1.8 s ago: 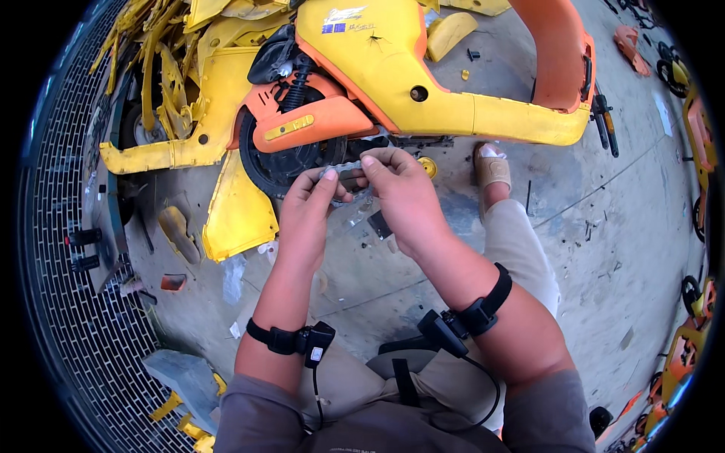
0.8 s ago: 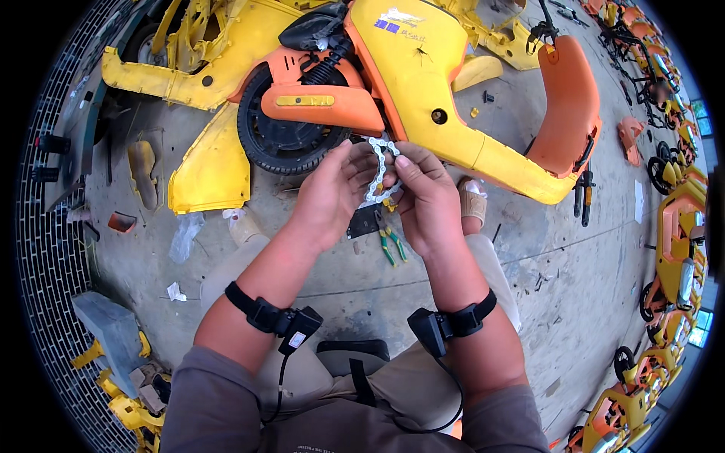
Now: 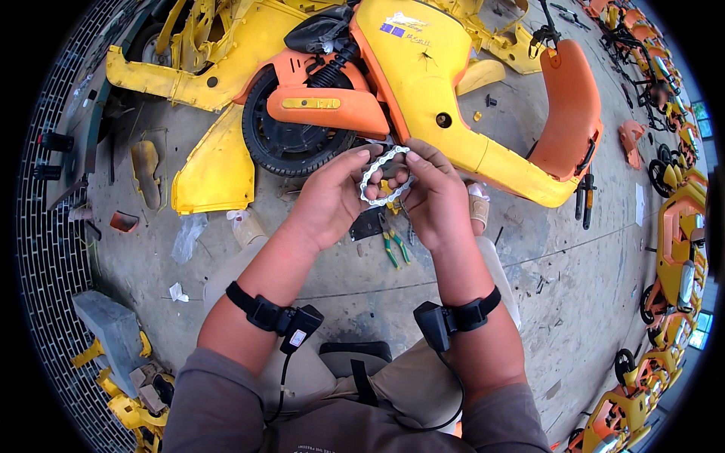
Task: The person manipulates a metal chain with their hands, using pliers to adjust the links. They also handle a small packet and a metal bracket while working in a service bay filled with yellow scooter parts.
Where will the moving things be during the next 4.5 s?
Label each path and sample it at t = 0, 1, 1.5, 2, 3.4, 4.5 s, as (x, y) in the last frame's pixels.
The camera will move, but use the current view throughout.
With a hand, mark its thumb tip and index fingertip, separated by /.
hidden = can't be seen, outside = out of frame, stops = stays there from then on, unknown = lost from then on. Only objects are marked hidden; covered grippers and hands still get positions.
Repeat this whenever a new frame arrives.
small silver roller chain loop: (386, 177) (373, 171) (383, 166) (408, 173) (404, 175) (404, 183)
left hand: (358, 151)/(379, 153) (348, 143)/(366, 129) (347, 156)/(357, 151) (359, 164)/(370, 160) (349, 151)/(363, 156) (365, 162)/(374, 161)
right hand: (414, 155)/(405, 143) (401, 159)/(381, 160) (417, 151)/(403, 157) (445, 144)/(405, 143) (398, 188)/(362, 144) (427, 156)/(394, 121)

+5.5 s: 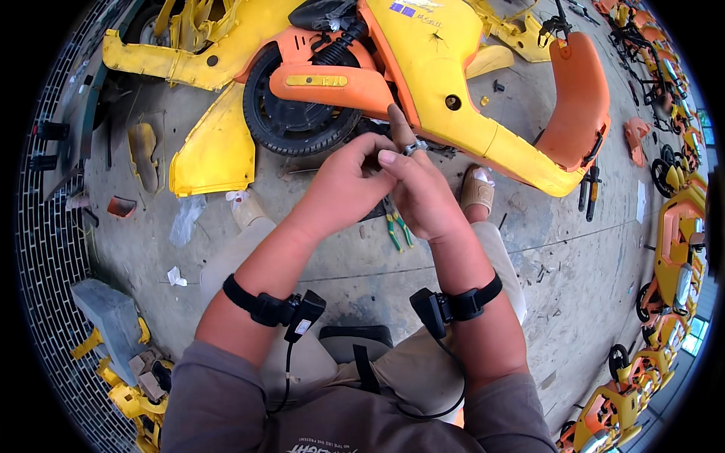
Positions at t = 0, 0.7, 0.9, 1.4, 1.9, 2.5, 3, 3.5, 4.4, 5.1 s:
small silver roller chain loop: (412, 148) (387, 142) (390, 139) (394, 149) (408, 160) (421, 155) (426, 175) (384, 158) (382, 162) (379, 156)
left hand: (397, 171)/(397, 153) (380, 162)/(377, 147) (382, 159)/(379, 147) (383, 171)/(385, 155) (376, 139)/(368, 108) (423, 166)/(410, 120) (436, 214)/(431, 131) (391, 180)/(380, 115) (372, 153)/(376, 146) (364, 136)/(378, 141)
right hand: (384, 155)/(389, 119) (381, 155)/(371, 136) (387, 155)/(376, 130) (384, 159)/(374, 128) (396, 144)/(383, 117) (396, 157)/(382, 126) (415, 177)/(390, 138) (409, 156)/(386, 141) (403, 146)/(396, 137) (397, 149)/(389, 145)

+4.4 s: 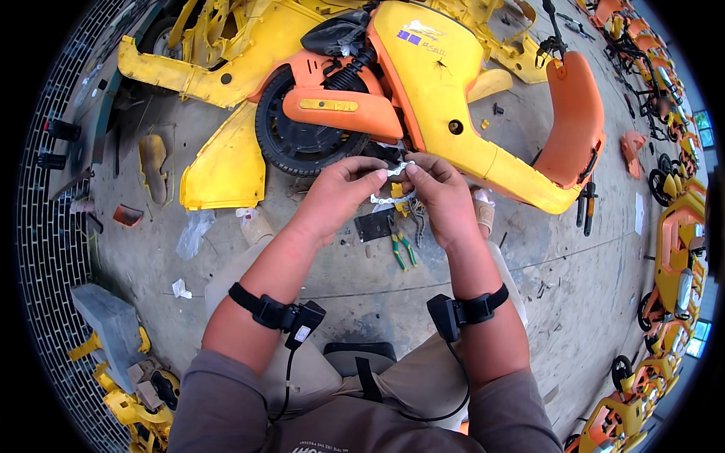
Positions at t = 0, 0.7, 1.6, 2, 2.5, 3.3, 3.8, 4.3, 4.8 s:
small silver roller chain loop: (393, 183) (390, 178) (394, 169) (391, 183) (396, 188) (396, 184) (391, 189) (388, 178) (381, 174)
left hand: (385, 175)/(387, 169) (378, 159)/(389, 164) (380, 168)/(382, 164) (381, 165)/(382, 164) (388, 170)/(390, 172) (383, 173)/(389, 173) (380, 168)/(389, 180) (373, 156)/(386, 153) (363, 159)/(377, 156)
right hand: (412, 169)/(405, 160) (407, 172)/(399, 168) (422, 160)/(411, 161) (417, 162)/(404, 167) (413, 163)/(400, 169) (413, 175)/(406, 159) (413, 173)/(409, 156) (403, 191)/(401, 176) (400, 194)/(380, 180)

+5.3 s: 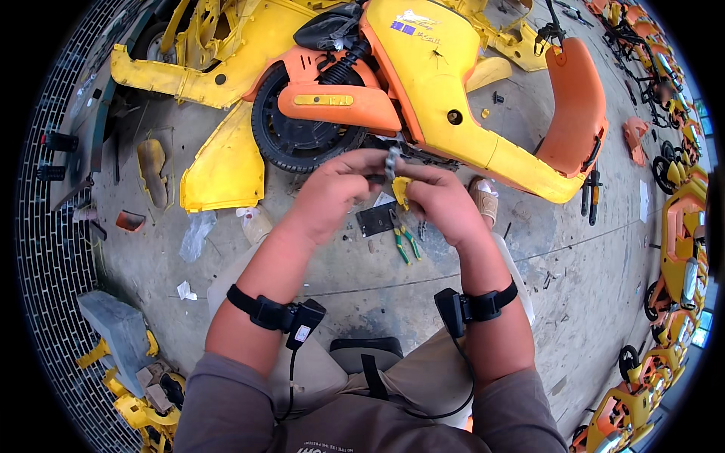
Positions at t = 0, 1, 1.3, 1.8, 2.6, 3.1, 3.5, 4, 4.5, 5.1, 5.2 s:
small silver roller chain loop: (392, 162) (372, 172) (390, 183) (387, 180) (393, 203) (400, 202) (409, 217) (392, 225) (391, 223) (388, 217) (389, 223)
left hand: (367, 187)/(395, 157) (345, 197)/(380, 158) (355, 214)/(394, 182) (366, 214)/(389, 181) (373, 235)/(378, 226) (399, 239)/(407, 239) (418, 255)/(408, 266) (403, 261)/(390, 271) (402, 264)/(408, 274) (399, 253)/(383, 260) (394, 255)/(379, 258)
right hand: (407, 189)/(390, 170) (401, 216)/(380, 201) (400, 205)/(381, 181) (414, 210)/(393, 198) (413, 212)/(390, 186) (387, 225)/(368, 181) (392, 219)/(377, 181) (384, 216)/(369, 191) (374, 207)/(364, 185) (379, 212)/(380, 199) (385, 221)/(385, 210)

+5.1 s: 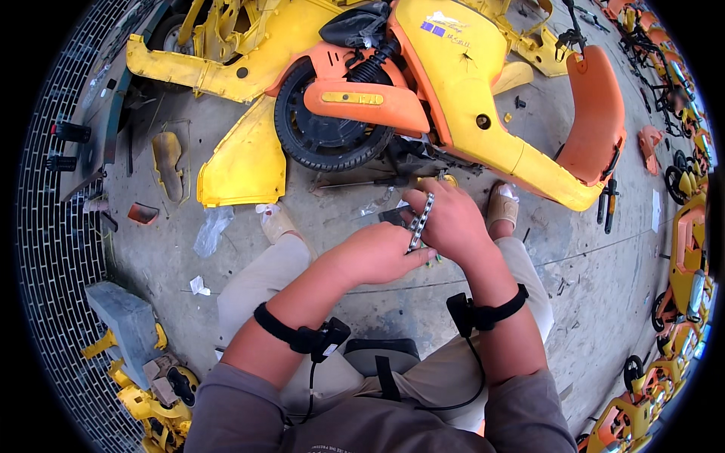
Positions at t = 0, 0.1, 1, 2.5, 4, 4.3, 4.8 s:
small silver roller chain loop: (421, 221) (421, 226) (424, 236) (424, 253) (443, 207) (429, 205) (400, 191)
left hand: (432, 257)/(414, 263) (427, 259)/(410, 262) (417, 265)/(405, 266) (411, 283)/(398, 279) (407, 235)/(426, 219) (399, 238)/(419, 234) (385, 200)/(405, 180)
right hand: (412, 215)/(413, 202) (417, 224)/(417, 213) (419, 236)/(418, 220) (421, 267)/(422, 245) (432, 252)/(406, 212) (440, 229)/(418, 181) (419, 226)/(405, 211)

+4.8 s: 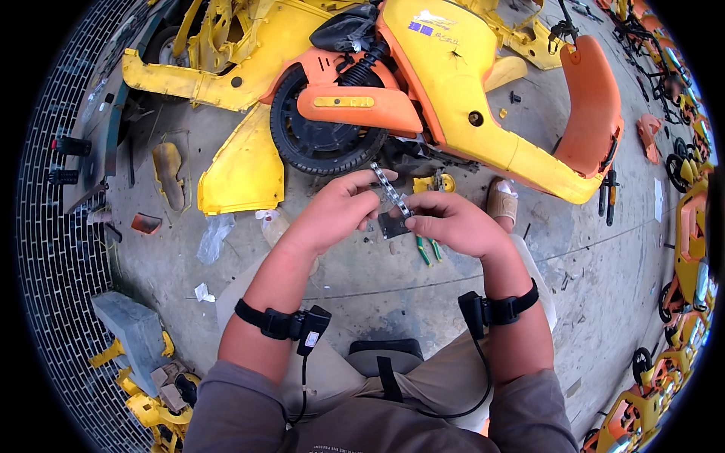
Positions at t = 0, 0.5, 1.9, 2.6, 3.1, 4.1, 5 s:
small silver roller chain loop: (391, 191) (412, 186) (406, 188) (405, 192) (414, 192) (405, 196) (412, 180)
left hand: (376, 201)/(395, 181) (389, 220)/(405, 199) (387, 217)/(412, 191) (382, 212)/(402, 184) (384, 214)/(403, 192) (384, 224)/(409, 203) (396, 222)/(412, 212)
right hand: (410, 225)/(397, 212) (421, 204)/(406, 172) (429, 225)/(404, 196) (429, 229)/(402, 197) (432, 228)/(404, 196) (432, 225)/(409, 195) (440, 207)/(417, 166)

